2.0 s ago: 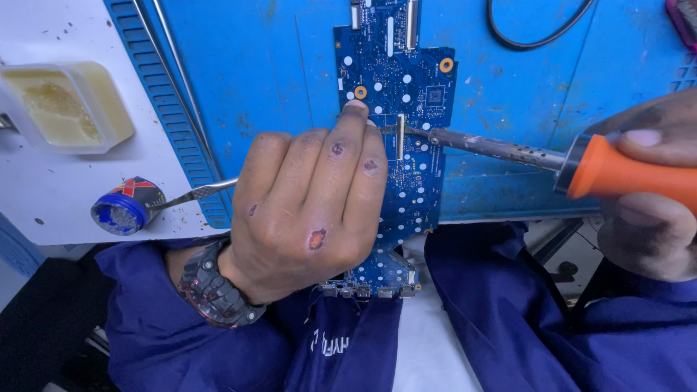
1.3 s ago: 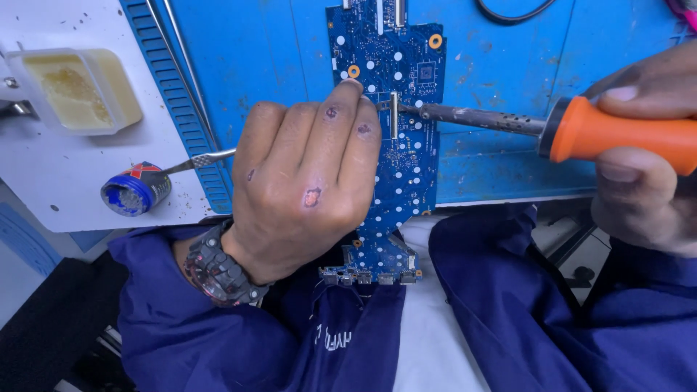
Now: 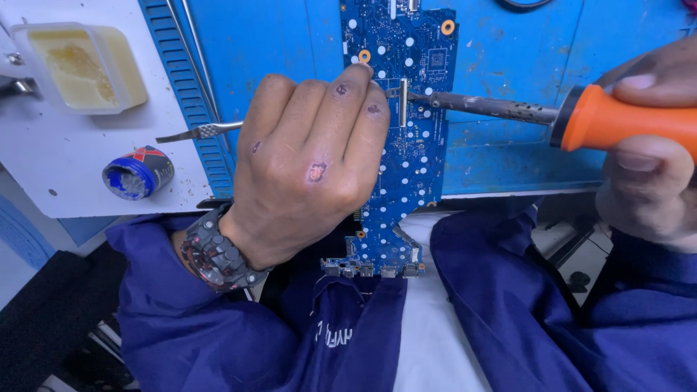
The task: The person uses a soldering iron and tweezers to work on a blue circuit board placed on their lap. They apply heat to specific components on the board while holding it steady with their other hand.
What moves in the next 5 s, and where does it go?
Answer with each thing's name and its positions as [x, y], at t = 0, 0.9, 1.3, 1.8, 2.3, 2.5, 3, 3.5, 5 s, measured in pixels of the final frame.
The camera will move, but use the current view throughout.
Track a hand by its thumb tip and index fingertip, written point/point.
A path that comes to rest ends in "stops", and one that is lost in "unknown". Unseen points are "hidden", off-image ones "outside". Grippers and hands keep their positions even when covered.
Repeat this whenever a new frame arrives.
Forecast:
left hand: [369, 69]/[370, 101] [367, 70]/[367, 102] [367, 70]/[369, 106] [371, 70]/[365, 114] [376, 68]/[371, 110] [376, 68]/[374, 111] [372, 76]/[368, 108] [379, 70]/[374, 104] [375, 69]/[367, 102]
right hand: [654, 135]/[629, 79] [673, 145]/[631, 86] [666, 148]/[625, 86] [646, 131]/[626, 78] [649, 135]/[625, 86] [665, 137]/[629, 80] [657, 137]/[627, 82] [629, 134]/[620, 75] [644, 134]/[624, 74]

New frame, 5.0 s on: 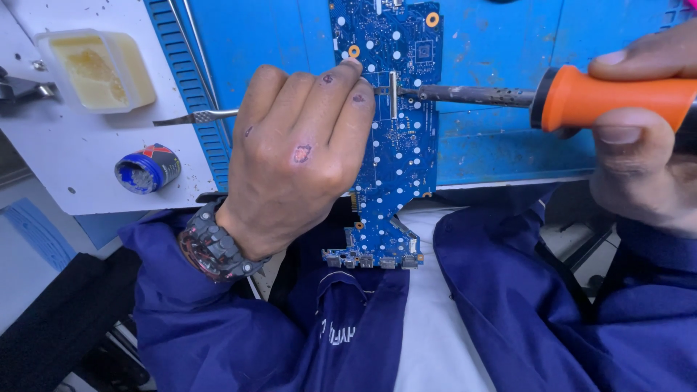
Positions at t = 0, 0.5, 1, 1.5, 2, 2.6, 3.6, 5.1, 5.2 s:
left hand: [361, 63]/[355, 94] [364, 67]/[359, 98] [361, 70]/[358, 94] [359, 65]/[357, 90] [356, 73]/[355, 87] [351, 69]/[351, 87] [351, 80]/[356, 84] [357, 71]/[361, 80] [360, 74]/[360, 81]
right hand: [624, 115]/[608, 61] [620, 111]/[604, 59] [615, 111]/[602, 56] [606, 112]/[598, 58] [613, 112]/[602, 57] [610, 103]/[608, 53] [608, 113]/[604, 57] [628, 103]/[612, 52] [620, 102]/[605, 51]

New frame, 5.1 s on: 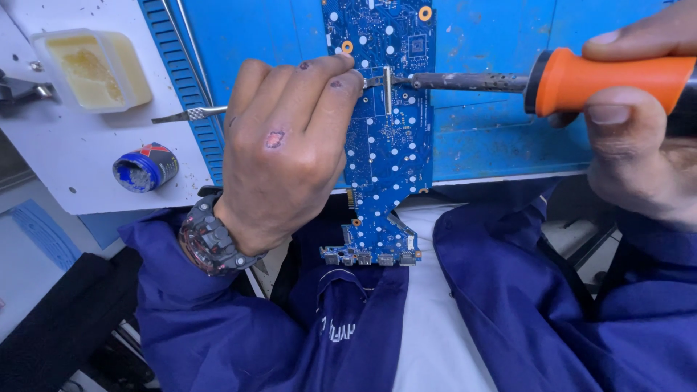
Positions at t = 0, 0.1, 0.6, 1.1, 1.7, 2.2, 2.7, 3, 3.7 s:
orange-handled soldering iron: [559, 82] [555, 82] [560, 82] [558, 81] [559, 81] [561, 84] [559, 99] [558, 100] [563, 93]
left hand: [350, 68]/[354, 77] [352, 71]/[353, 78] [342, 69]/[352, 80] [339, 68]/[351, 78] [343, 70]/[351, 79] [348, 73]/[347, 86] [348, 76]/[348, 89] stops
right hand: [619, 95]/[605, 45] [611, 94]/[598, 44] [628, 96]/[606, 44] [621, 98]/[605, 44] [625, 98]/[608, 42] [626, 94]/[602, 50] [625, 114]/[600, 64] [620, 117]/[598, 63] [624, 105]/[604, 60]

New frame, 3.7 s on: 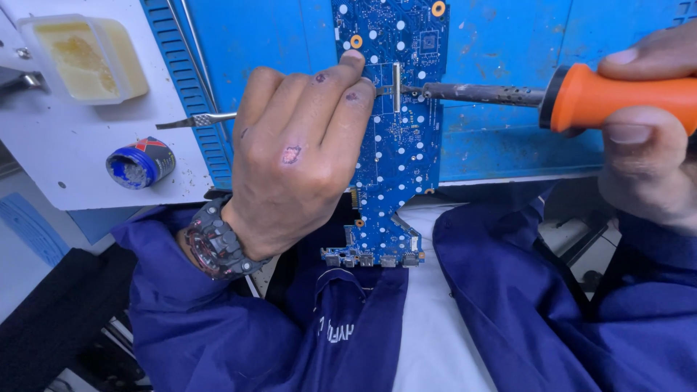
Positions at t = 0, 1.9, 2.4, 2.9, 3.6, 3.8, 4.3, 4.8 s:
orange-handled soldering iron: [573, 97] hidden hidden hidden outside outside outside [651, 200]
left hand: [361, 62]/[361, 89] [370, 50]/[362, 75] [359, 46]/[352, 82] [350, 48]/[338, 76] [326, 55]/[327, 79] [327, 50]/[326, 80] [330, 50]/[327, 78] [341, 45]/[333, 61]

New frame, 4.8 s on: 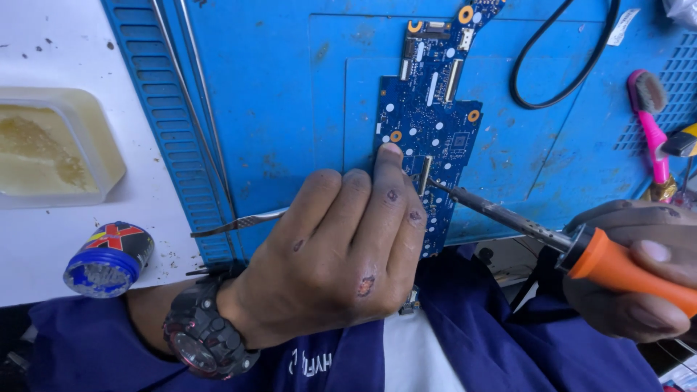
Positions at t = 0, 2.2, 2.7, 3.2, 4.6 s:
orange-handled soldering iron: [594, 256] hidden hidden [571, 221] [570, 210]
thin metal pry tool: [278, 213] [259, 222] [256, 225] [270, 236] [279, 243]
left hand: [410, 162]/[392, 169] [405, 166]/[383, 188] [406, 180]/[384, 193] [418, 168]/[410, 205] [427, 184]/[417, 201]

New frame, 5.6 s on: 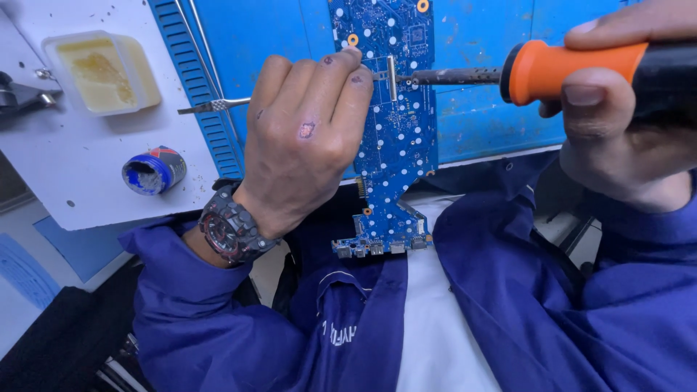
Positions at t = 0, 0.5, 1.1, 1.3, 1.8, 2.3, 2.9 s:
left hand: [358, 55]/[355, 77] [357, 53]/[351, 80] [347, 50]/[343, 106] [352, 50]/[345, 105] [354, 51]/[353, 84] [352, 50]/[355, 82] [358, 50]/[356, 74]
right hand: [597, 66]/[580, 38] [591, 54]/[584, 28] [589, 61]/[583, 33] [586, 60]/[588, 27] [583, 57]/[579, 35] [586, 65]/[583, 35] [587, 53]/[575, 32]

